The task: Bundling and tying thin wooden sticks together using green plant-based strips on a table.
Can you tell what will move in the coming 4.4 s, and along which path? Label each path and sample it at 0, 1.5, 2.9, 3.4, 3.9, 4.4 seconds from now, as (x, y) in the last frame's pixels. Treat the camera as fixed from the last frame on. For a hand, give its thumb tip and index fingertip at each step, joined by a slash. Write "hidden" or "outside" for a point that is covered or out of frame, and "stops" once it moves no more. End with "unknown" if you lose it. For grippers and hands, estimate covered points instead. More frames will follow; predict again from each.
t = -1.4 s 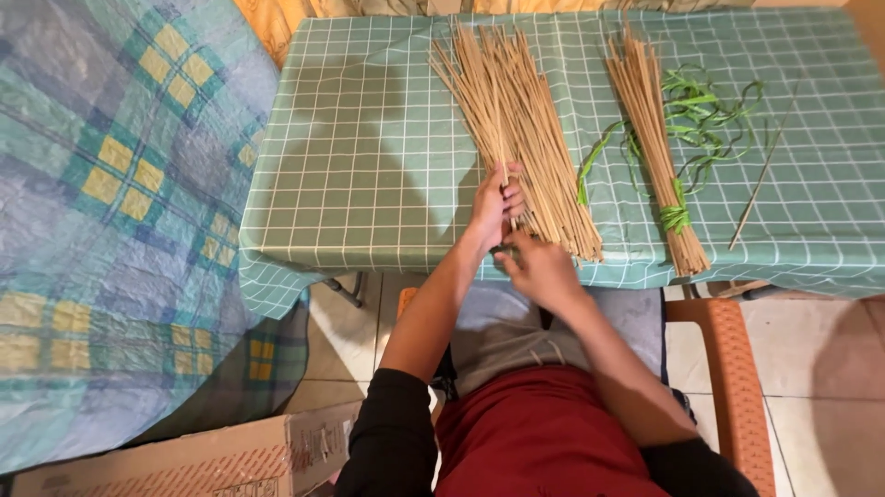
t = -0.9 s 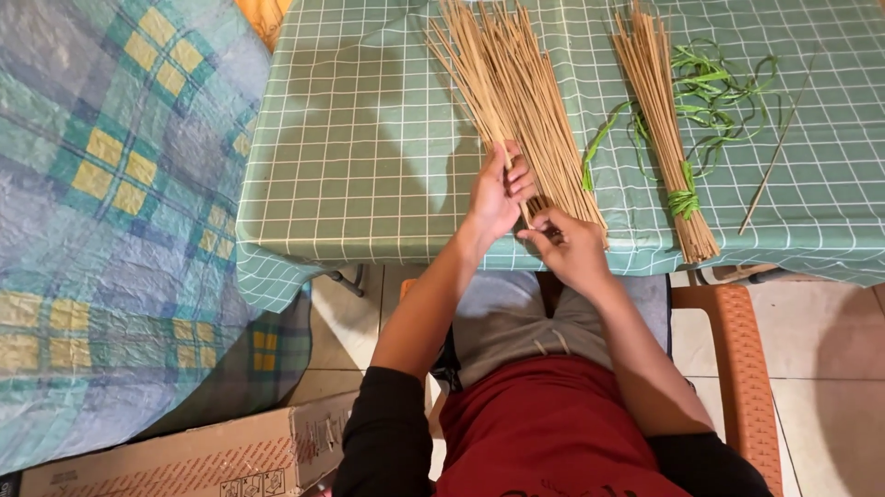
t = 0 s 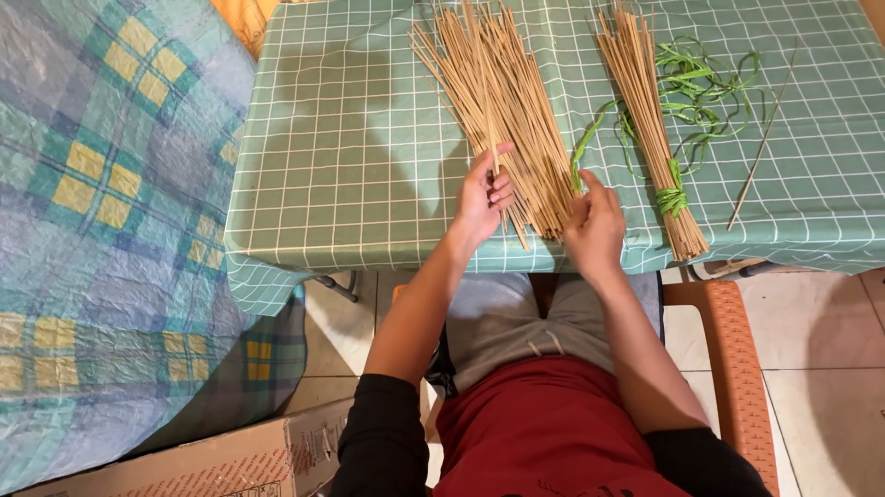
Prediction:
small bunch of thin wooden sticks: (487, 104) (484, 123) (511, 104) (518, 118) (450, 106) (515, 115)
left hand: (490, 152)/(509, 144) (493, 154)/(512, 164) (509, 159)/(537, 156) (517, 160)/(530, 181) (468, 146)/(488, 157) (524, 156)/(529, 181)
right hand: (581, 204)/(581, 174) (522, 237)/(530, 222) (593, 194)/(587, 204) (527, 225)/(532, 223) (541, 225)/(546, 196) (522, 230)/(534, 211)

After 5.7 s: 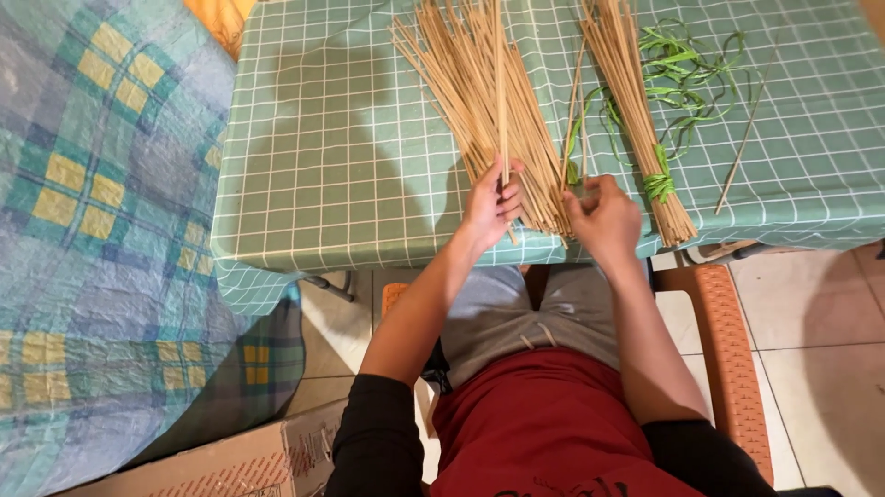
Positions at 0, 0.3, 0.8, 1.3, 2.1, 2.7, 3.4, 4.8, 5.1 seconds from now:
small bunch of thin wooden sticks: (501, 97) (504, 94) (502, 93) (499, 100) (486, 100) (501, 100) (493, 104) (481, 109) (491, 107)
thin wooden stick: (584, 145) (576, 144) (563, 142) (565, 147) (569, 156) (569, 156) (572, 148) hidden hidden
left hand: (499, 155)/(520, 167) (502, 157)/(523, 169) (499, 158)/(520, 170) (500, 157)/(523, 169) (492, 153)/(498, 140) (512, 160)/(526, 181) (501, 154)/(514, 178) (502, 152)/(516, 169) (503, 154)/(524, 173)
right hand: (564, 197)/(585, 193) (582, 203)/(594, 175) (576, 201)/(570, 185) (558, 222)/(540, 206) (542, 217)/(520, 220) (512, 221)/(519, 193) (563, 202)/(579, 204) (542, 241)/(546, 188) (518, 234)/(528, 187)

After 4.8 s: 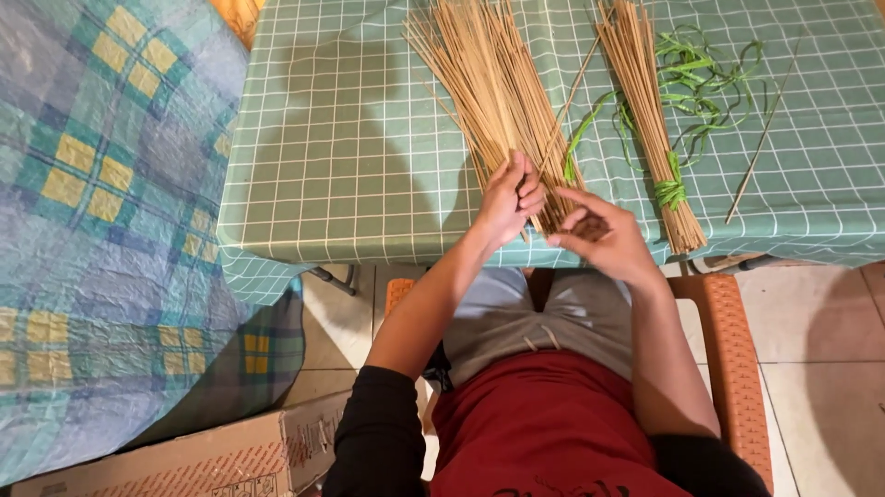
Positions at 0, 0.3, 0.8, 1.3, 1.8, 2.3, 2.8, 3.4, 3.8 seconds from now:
small bunch of thin wooden sticks: (495, 108) (505, 106) (508, 109) (490, 95) (493, 81) (500, 75) (527, 84) (472, 105) (477, 101)
thin wooden stick: (570, 97) (570, 97) (570, 97) (570, 97) (587, 83) (589, 62) (555, 58) hidden hidden
left hand: (514, 151)/(528, 170) (515, 154)/(536, 174) (521, 157)/(536, 171) (492, 142)/(516, 150) (494, 143)/(519, 152) (495, 141)/(528, 151) (534, 155)/(541, 175) (492, 146)/(506, 162) (482, 145)/(506, 167)
right hand: (550, 243)/(557, 190) (526, 235)/(539, 188) (532, 238)/(547, 186) (539, 200)/(553, 183) (550, 172)/(557, 151) (576, 191)/(577, 165) (527, 213)/(529, 190) (510, 229)/(516, 220) (523, 215)/(528, 218)

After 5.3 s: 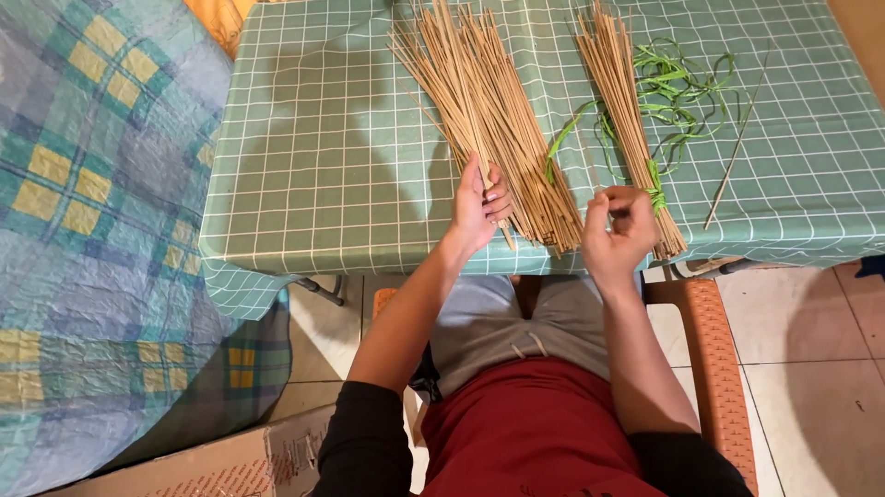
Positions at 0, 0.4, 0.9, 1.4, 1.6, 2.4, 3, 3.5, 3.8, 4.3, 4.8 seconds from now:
small bunch of thin wooden sticks: (466, 110) (486, 105) (455, 107) (462, 118) (463, 119) (470, 119) (479, 114) (488, 114) (476, 99) (484, 101) (456, 113)
thin wooden stick: hidden hidden hidden hidden hidden hidden (548, 144) (548, 133) (561, 99) (496, 105) hidden
left hand: (473, 154)/(495, 180) (501, 160)/(513, 183) (487, 156)/(501, 186) (455, 154)/(496, 167) (467, 154)/(495, 178) (476, 157)/(495, 180) (482, 159)/(500, 183) (488, 162)/(509, 185) (482, 159)/(504, 182) (502, 154)/(528, 175) (496, 162)/(504, 182)
right hand: (605, 194)/(606, 212) (517, 217)/(521, 231) (505, 224)/(510, 223) (503, 241)/(507, 238) (508, 235)/(516, 233) (532, 217)/(534, 210) (574, 205)/(569, 179) (580, 203)/(582, 171) (588, 200)/(600, 170) (531, 219)/(540, 189) (505, 232)/(507, 198)

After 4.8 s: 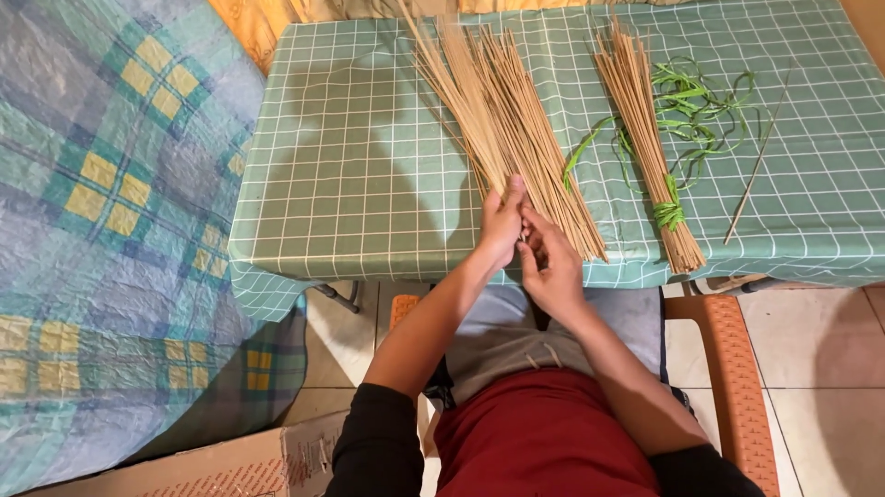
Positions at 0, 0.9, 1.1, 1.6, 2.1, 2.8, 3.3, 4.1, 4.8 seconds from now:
small bunch of thin wooden sticks: (477, 127) (505, 126) (511, 125) (492, 126) (489, 126) (499, 130) (482, 125) (512, 125) (535, 124)
thin wooden stick: hidden hidden hidden (563, 160) (574, 128) hidden hidden hidden hidden
left hand: (515, 175)/(522, 194) (508, 173)/(530, 184) (516, 170)/(529, 183) (490, 167)/(516, 193) (494, 167)/(514, 194) (532, 181)/(524, 202) (489, 166)/(508, 202) (502, 171)/(529, 191) (517, 177)/(539, 202)
right hand: (522, 243)/(525, 209) (526, 249)/(541, 234) (523, 248)/(540, 245) (572, 227)/(587, 218) (620, 206)/(617, 210) (521, 248)/(524, 253) (522, 251)/(528, 248) (564, 223)/(581, 222) (610, 214)/(611, 216)

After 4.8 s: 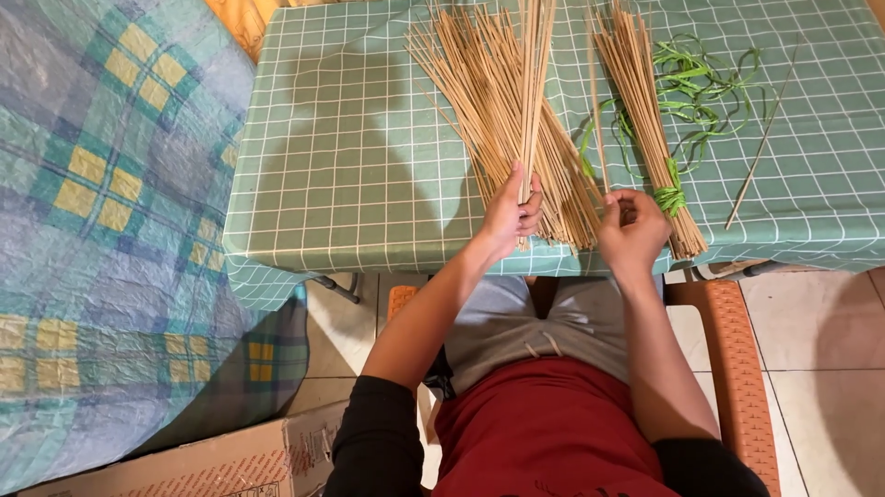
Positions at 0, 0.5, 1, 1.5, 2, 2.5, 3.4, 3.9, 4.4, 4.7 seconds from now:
small bunch of thin wooden sticks: (531, 108) (522, 105) (534, 112) (502, 118) (497, 117) (506, 121) (500, 115) (499, 116) (510, 116) (510, 120)
thin wooden stick: (596, 108) (539, 119) hidden hidden hidden hidden hidden hidden hidden hidden
thin wooden stick: hidden hidden hidden hidden hidden hidden (564, 146) (597, 103) hidden hidden
left hand: (513, 163)/(537, 189) (528, 163)/(550, 183) (545, 171)/(536, 202) (494, 152)/(527, 180) (499, 157)/(520, 174) (511, 163)/(527, 179) (505, 162)/(522, 180) (503, 162)/(520, 180) (511, 164)/(534, 185) (556, 182)/(545, 189)
right hand: (610, 200)/(610, 201) (547, 213)/(550, 211) (533, 227)/(535, 226) (524, 251)/(538, 247) (523, 244)/(538, 242) (529, 248)/(544, 243) (593, 208)/(594, 205) (608, 200)/(607, 181) (551, 222)/(561, 195) (545, 226)/(544, 216)

